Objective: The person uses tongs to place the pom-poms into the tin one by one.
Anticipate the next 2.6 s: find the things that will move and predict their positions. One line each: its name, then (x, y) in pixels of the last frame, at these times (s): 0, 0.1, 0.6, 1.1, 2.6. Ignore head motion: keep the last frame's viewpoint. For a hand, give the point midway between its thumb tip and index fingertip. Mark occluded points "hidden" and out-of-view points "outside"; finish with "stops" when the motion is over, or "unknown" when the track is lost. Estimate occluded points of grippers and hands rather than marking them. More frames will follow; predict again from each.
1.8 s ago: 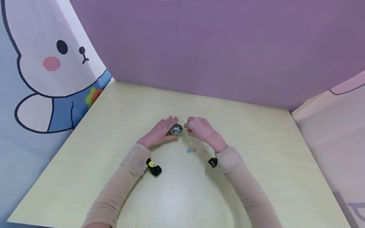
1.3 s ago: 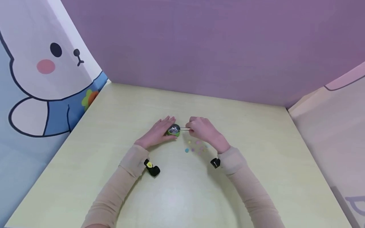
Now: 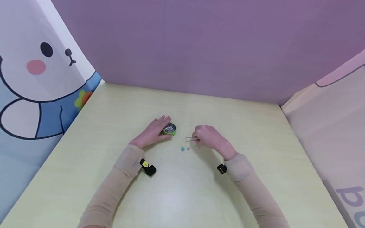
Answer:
metal tweezers: (192, 139) (191, 139) (190, 139) (190, 139) (187, 131)
yellow pom-pom: (185, 141) (185, 141) (185, 141) (184, 140) (181, 131)
right hand: (195, 142) (194, 142) (193, 142) (193, 142) (193, 131)

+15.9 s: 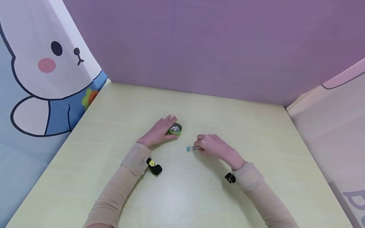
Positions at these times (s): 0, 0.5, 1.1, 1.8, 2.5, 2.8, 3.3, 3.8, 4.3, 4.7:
metal tweezers: (194, 148) (195, 148) (194, 147) (194, 145) (192, 134) (191, 132) (188, 127) stops
large teal pom-pom: (188, 149) (189, 149) (188, 148) (188, 146) (185, 135) (185, 132) (181, 128) stops
right hand: (199, 149) (198, 149) (198, 148) (198, 146) (196, 135) (195, 132) (191, 128) stops

